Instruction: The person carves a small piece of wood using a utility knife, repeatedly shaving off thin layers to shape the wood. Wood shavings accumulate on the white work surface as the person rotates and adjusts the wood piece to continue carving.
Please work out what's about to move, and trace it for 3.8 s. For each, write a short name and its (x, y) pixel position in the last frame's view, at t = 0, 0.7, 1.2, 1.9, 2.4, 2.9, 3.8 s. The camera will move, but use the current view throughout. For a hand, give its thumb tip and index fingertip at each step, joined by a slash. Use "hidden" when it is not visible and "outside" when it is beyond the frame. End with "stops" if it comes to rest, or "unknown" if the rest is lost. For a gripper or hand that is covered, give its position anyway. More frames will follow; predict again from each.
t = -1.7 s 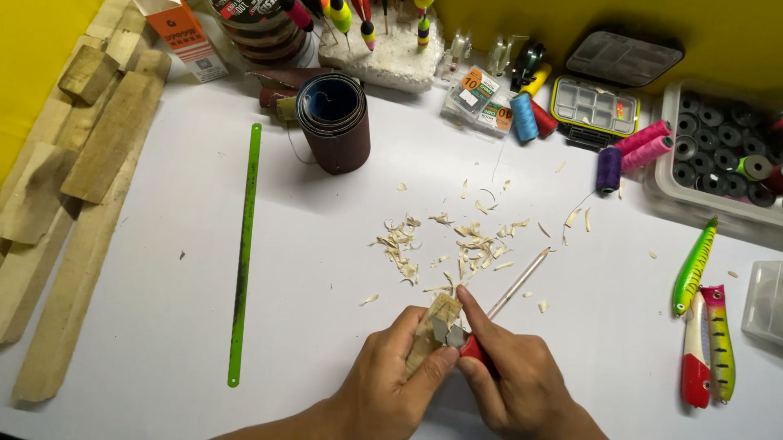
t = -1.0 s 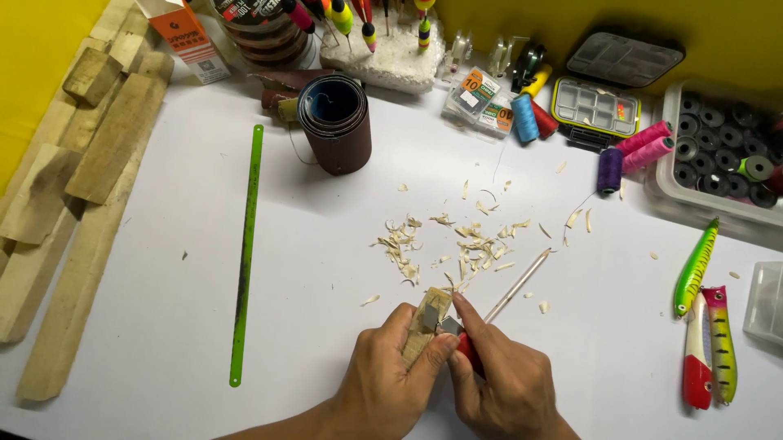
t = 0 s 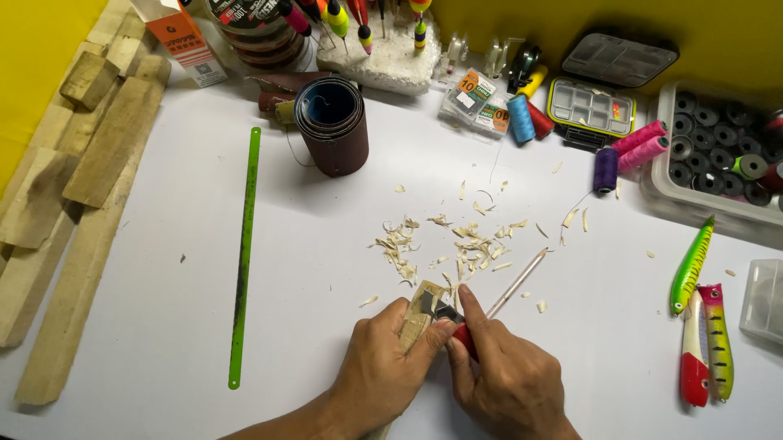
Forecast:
left hand: (447, 323)/(406, 349) (450, 336)/(423, 343) (444, 327)/(422, 346) (452, 339)/(433, 348) (445, 338)/(417, 351) (444, 332)/(411, 349) (443, 327)/(412, 346)
right hand: (454, 336)/(466, 290) (461, 352)/(459, 297) (457, 342)/(462, 298) (465, 354)/(458, 301) (458, 351)/(456, 306) (454, 345)/(458, 302) (452, 341)/(457, 300)

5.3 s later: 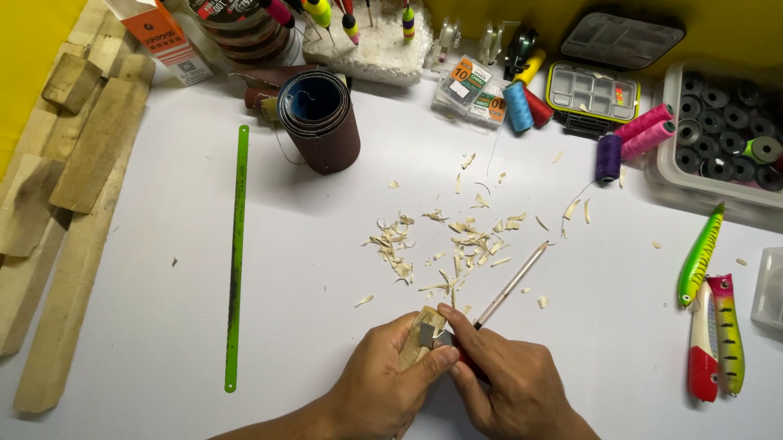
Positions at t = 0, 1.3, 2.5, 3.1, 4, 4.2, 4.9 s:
red utility knife: (458, 351) (466, 360) (475, 326) (457, 350) (456, 345) (455, 344) (454, 339)
left hand: (454, 348)/(445, 355) (455, 357)/(440, 358) (436, 332)/(421, 348) (421, 358)/(435, 344) (438, 338)/(427, 334) (436, 334)/(427, 345) (438, 324)/(424, 355)
right hand: (456, 358)/(451, 311) (460, 371)/(457, 311) (469, 332)/(461, 290) (451, 362)/(447, 304) (448, 354)/(451, 306) (448, 351)/(451, 305) (448, 344)/(451, 305)

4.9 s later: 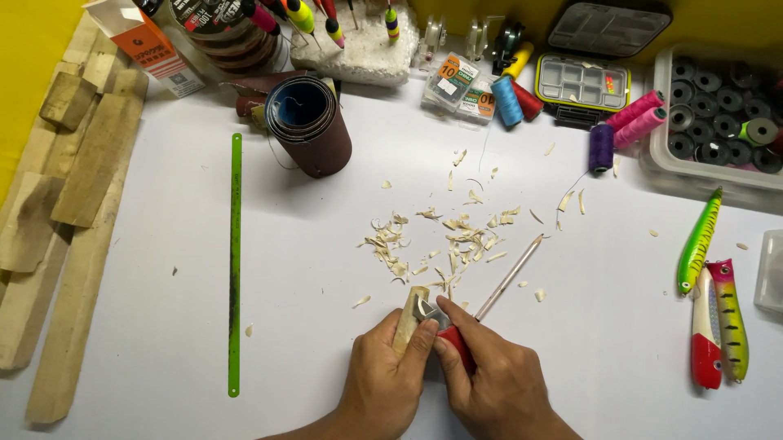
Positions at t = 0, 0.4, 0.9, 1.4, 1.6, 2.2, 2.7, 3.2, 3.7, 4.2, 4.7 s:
pale wood stick with carved end: (405, 330) (407, 328) (420, 343) (421, 332) (417, 335) (408, 334) (414, 332) stops
red utility knife: (449, 336) (450, 333) (462, 348) (455, 346) (454, 346) (451, 342) (459, 353) (462, 347) (460, 347) (455, 346) (461, 350)
left hand: (432, 322)/(420, 353) (433, 318)/(426, 349) (443, 345)/(456, 325) (439, 337)/(443, 286) (436, 340)/(439, 290) (431, 335)/(424, 345) (433, 358)/(446, 337) (440, 340)/(447, 300) (440, 342)/(433, 352) (439, 338)/(426, 356) (442, 342)/(441, 347)
right hand: (443, 342)/(445, 302) (443, 341)/(441, 303) (457, 360)/(445, 305) (451, 358)/(453, 299) (448, 357)/(451, 303) (444, 348)/(449, 300) (452, 366)/(447, 303) (449, 360)/(462, 285) (449, 357)/(450, 297) (445, 352)/(447, 295) (451, 363)/(452, 290)

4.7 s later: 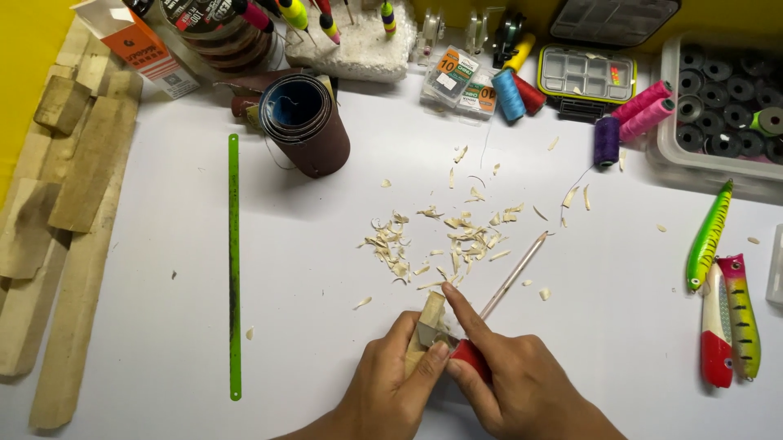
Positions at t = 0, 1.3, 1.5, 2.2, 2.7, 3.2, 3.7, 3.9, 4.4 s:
red utility knife: (464, 352) (461, 345) (467, 342) (470, 352) (465, 348) (464, 347) (466, 334) (471, 335) (469, 352)
left hand: (444, 345)/(443, 349) (436, 337)/(427, 357) (438, 343)/(446, 344) (447, 351)/(435, 362) (443, 345)/(427, 361) (442, 342)/(428, 362) (441, 330)/(429, 364) (445, 338)/(444, 355) (448, 353)/(449, 288)
right hand: (454, 365)/(454, 290) (448, 353)/(452, 294) (455, 354)/(453, 289) (457, 368)/(455, 296) (454, 359)/(448, 296) (452, 357)/(446, 296) (455, 343)/(448, 282) (464, 344)/(451, 275) (455, 368)/(452, 279)

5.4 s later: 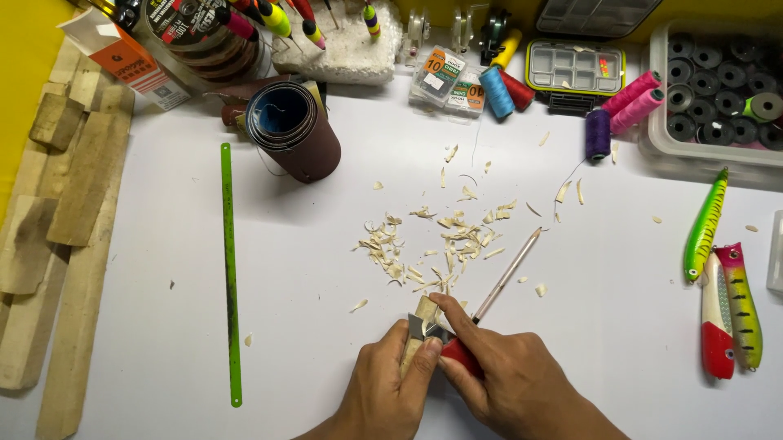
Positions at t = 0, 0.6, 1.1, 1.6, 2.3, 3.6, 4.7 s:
pale wood stick with carved end: (412, 346) (411, 348) (410, 347) (409, 346) (413, 369) (387, 348) (401, 351)
red utility knife: (454, 348) (452, 349) (451, 348) (450, 345) (482, 325) (501, 314) (491, 312)
left hand: (432, 342)/(421, 365) (432, 341)/(425, 371) (434, 339)/(429, 368) (433, 335)/(414, 373) (422, 323)/(459, 358) (382, 371)/(426, 311) (403, 379)/(402, 350)
right hand: (444, 360)/(444, 298) (442, 359)/(439, 302) (441, 358)/(432, 300) (441, 356)/(440, 301) (460, 336)/(441, 297) (473, 319)/(467, 309) (466, 322)/(460, 265)

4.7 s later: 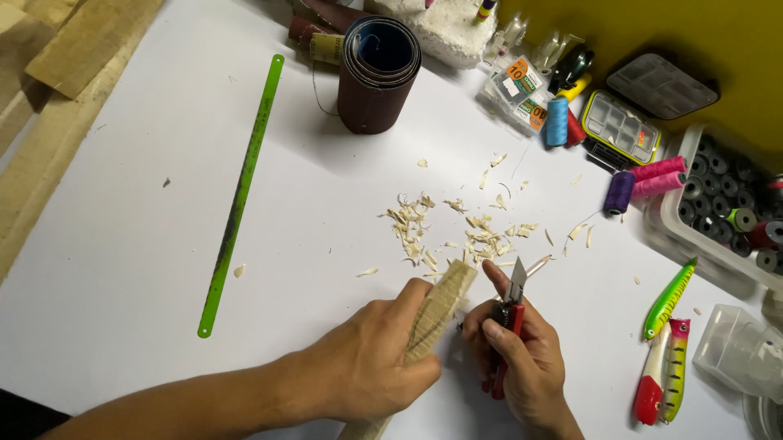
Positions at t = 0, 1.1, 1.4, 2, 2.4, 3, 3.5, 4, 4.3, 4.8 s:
pale wood stick with carved end: (426, 330) (423, 316) (424, 311) stops
red utility knife: (511, 318) (462, 334) (460, 334) (456, 328) (459, 333) (464, 322) (461, 331) (465, 325) (466, 334) (459, 330)
left hand: (426, 357)/(423, 329) (436, 331)/(436, 275) (436, 333)/(434, 269) (435, 322)/(425, 313) (436, 330)/(436, 299) (440, 318)/(410, 334) (437, 323)/(422, 326) (442, 315)/(414, 331) (439, 329)/(425, 322) (438, 320)/(414, 330)
right hand: (490, 320)/(487, 266) (459, 343)/(456, 290) (455, 344)/(453, 291) (453, 334)/(457, 289) (456, 341)/(455, 293) (461, 330)/(466, 286) (458, 339)/(463, 293) (461, 330)/(463, 288) (464, 344)/(465, 298) (455, 334)/(462, 294)

